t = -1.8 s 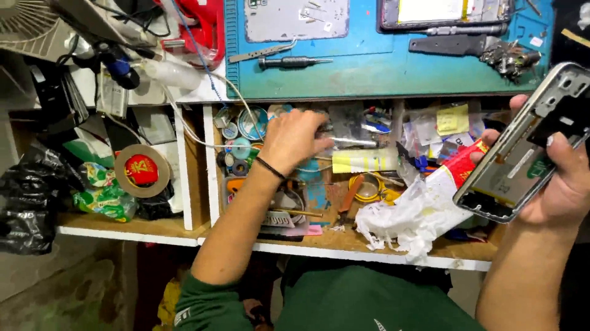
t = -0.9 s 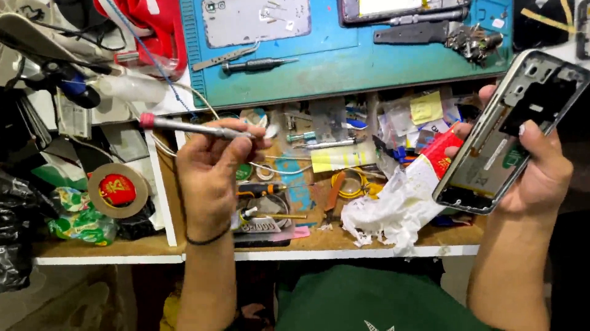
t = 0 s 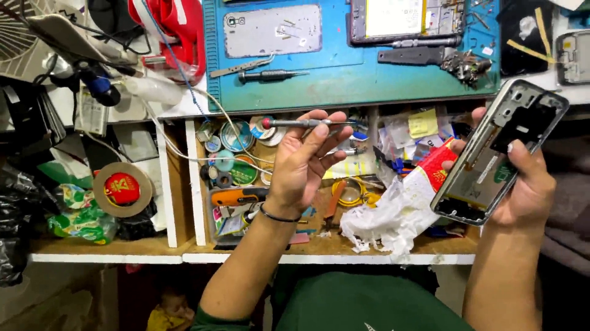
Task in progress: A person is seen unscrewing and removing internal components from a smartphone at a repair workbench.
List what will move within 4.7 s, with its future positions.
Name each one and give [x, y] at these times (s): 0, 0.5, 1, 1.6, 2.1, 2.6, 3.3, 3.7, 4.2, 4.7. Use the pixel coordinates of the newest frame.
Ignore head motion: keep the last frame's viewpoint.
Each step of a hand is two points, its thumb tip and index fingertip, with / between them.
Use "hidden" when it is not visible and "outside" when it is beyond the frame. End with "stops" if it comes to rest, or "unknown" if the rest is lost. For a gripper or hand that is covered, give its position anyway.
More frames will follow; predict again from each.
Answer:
opened smartphone frame: [499, 152] [448, 147] [395, 142] [397, 142] [412, 135] [417, 130] [424, 125] [416, 127] stops
red-capped precision screwdriver: [304, 123] [327, 115] [402, 96] [411, 86] [314, 138] [323, 144] stops
silver screwdriver with gold cap: hidden hidden hidden hidden hidden hidden hidden [357, 33] [351, 55] [284, 50]
left hand: [323, 129]/[325, 117] [340, 152]/[342, 140] [417, 145]/[424, 122] [440, 117]/[450, 95] [309, 159]/[315, 144] [359, 28]/[365, 20] outside [332, 22]/[331, 19] [321, 46]/[325, 45] [256, 47]/[260, 57]
right hand: [515, 144]/[487, 113] [463, 130]/[435, 107] [407, 128]/[396, 114] [410, 124]/[402, 106] [422, 122]/[410, 104] [424, 113]/[418, 95] [431, 109]/[425, 90] [424, 110]/[419, 90] [421, 115]/[415, 90] [421, 113]/[413, 88]

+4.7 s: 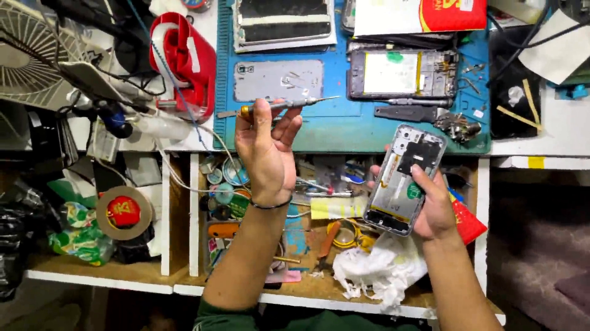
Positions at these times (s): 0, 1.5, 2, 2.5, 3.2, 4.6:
opened smartphone frame: [405, 180] [403, 181] [409, 182] [413, 185] [444, 178] [449, 181]
red-capped precision screwdriver: [313, 187] [313, 187] [313, 187] [313, 187] [313, 187] [330, 196]
left hand: [258, 102]/[262, 109] outside outside [323, 49]/[314, 45] [284, 181]/[290, 183] [316, 195]/[315, 193]
right hand: [411, 166]/[405, 142] [414, 168]/[400, 146] [416, 165]/[404, 145] [438, 179]/[413, 163] [456, 174]/[446, 143] [461, 177]/[460, 150]

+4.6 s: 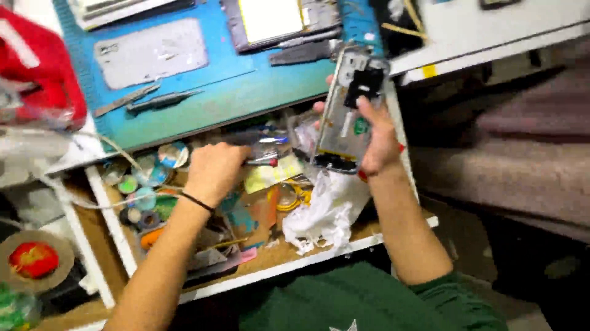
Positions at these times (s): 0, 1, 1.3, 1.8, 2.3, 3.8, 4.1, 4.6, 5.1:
opened smartphone frame: [350, 109] [427, 113] [485, 162] [478, 167] [474, 174] [479, 189] [485, 193] [487, 198] [471, 188]
red-capped precision screwdriver: [258, 162] [239, 163] stops
crumpled white tissue: [323, 216] [311, 230] [307, 235] [263, 230] [277, 226] stops
red and white flat box: [366, 166] [366, 166] [366, 166] [366, 166] [209, 137] [479, 149] [486, 150] [487, 153] [468, 150]
clear tray of small packets: [306, 129] [306, 129] [306, 129] [306, 129] [306, 129] [334, 125] [333, 142] [334, 123] [327, 124]
left hand: [244, 166]/[242, 165] [346, 231]/[326, 181] [309, 208]/[313, 196] [351, 218]/[323, 191] [185, 194]/[158, 153] [330, 128]/[342, 112] [333, 149]/[338, 145] [319, 126]/[330, 103] [347, 200]/[352, 179]
right hand: [359, 101]/[352, 74] [441, 111]/[435, 65] [502, 163]/[483, 127] [499, 167]/[476, 134] [496, 170]/[477, 129] [494, 193]/[474, 164] [501, 197]/[487, 167] [504, 203]/[476, 175] [492, 195]/[469, 167]

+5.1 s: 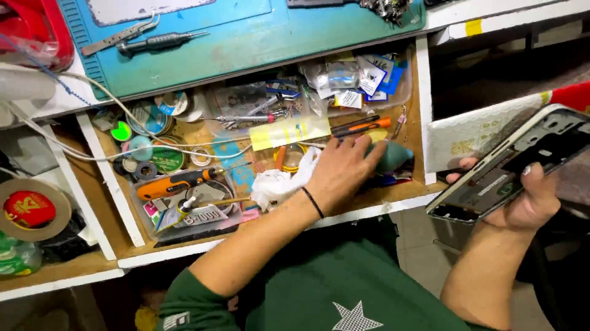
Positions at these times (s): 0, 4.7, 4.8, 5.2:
opened smartphone frame: [509, 164] hidden hidden [335, 158]
red and white flat box: [507, 122] hidden hidden [318, 117]
left hand: [368, 167]/[376, 144] [157, 194]/[150, 201] [162, 199]/[151, 180] [209, 202]/[197, 165]

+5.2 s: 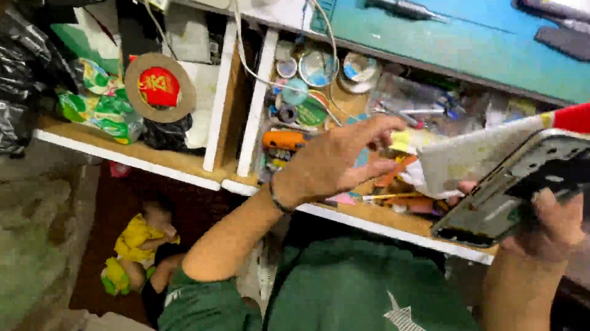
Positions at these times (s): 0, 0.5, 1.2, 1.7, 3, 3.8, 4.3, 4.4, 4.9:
opened smartphone frame: [516, 188] [525, 216] [512, 206] [480, 202] outside outside outside outside outside
black precision screwdriver: [407, 9] [407, 9] [407, 9] [407, 9] [318, 101] [396, 135] [433, 151] [446, 175] outside
red and white flat box: [502, 143] [512, 174] [511, 146] [315, 165] [345, 147] stops
white tube with yellow label: [410, 141] [410, 141] [410, 141] [410, 141] [410, 141] [434, 143] [480, 173] [489, 198] outside
B-7000 glue tube: hidden [307, 160] [322, 159] hidden hidden hidden hidden hidden hidden
left hand: [386, 170]/[395, 131] [291, 171]/[291, 170] [406, 203]/[422, 154] [284, 176]/[291, 153] [359, 110]/[342, 90] [412, 147]/[429, 155] [456, 172]/[448, 161] [463, 189]/[459, 177] outside
right hand: [543, 196]/[535, 146] [564, 219]/[502, 197] [520, 212]/[500, 174] [486, 193]/[469, 164] outside outside outside outside outside

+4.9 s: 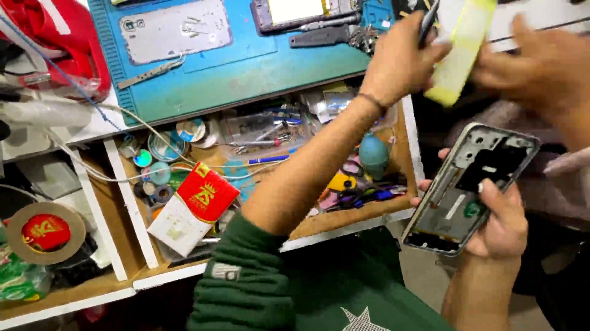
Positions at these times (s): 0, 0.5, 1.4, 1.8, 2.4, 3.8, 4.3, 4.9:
opened smartphone frame: [470, 188] [465, 171] [452, 184] [455, 188] [459, 182] [450, 184] [425, 175] [352, 197]
black precision screwdriver: [427, 26] [294, 160] [305, 216] [297, 186] [281, 132] [297, 211] [296, 194] [282, 152]
left hand: [435, 55]/[419, 52] [302, 162]/[286, 161] [288, 207]/[293, 209] [324, 152]/[327, 157] [279, 148]/[269, 140] [308, 214]/[286, 219] [306, 197]/[301, 198] [288, 161]/[297, 155]
right hand: [485, 186]/[468, 146] [494, 162]/[459, 136] [491, 155]/[458, 137] [493, 174]/[459, 141] [339, 90]/[309, 111] [462, 135]/[446, 92] [432, 172]/[412, 141] [353, 186]/[331, 169]

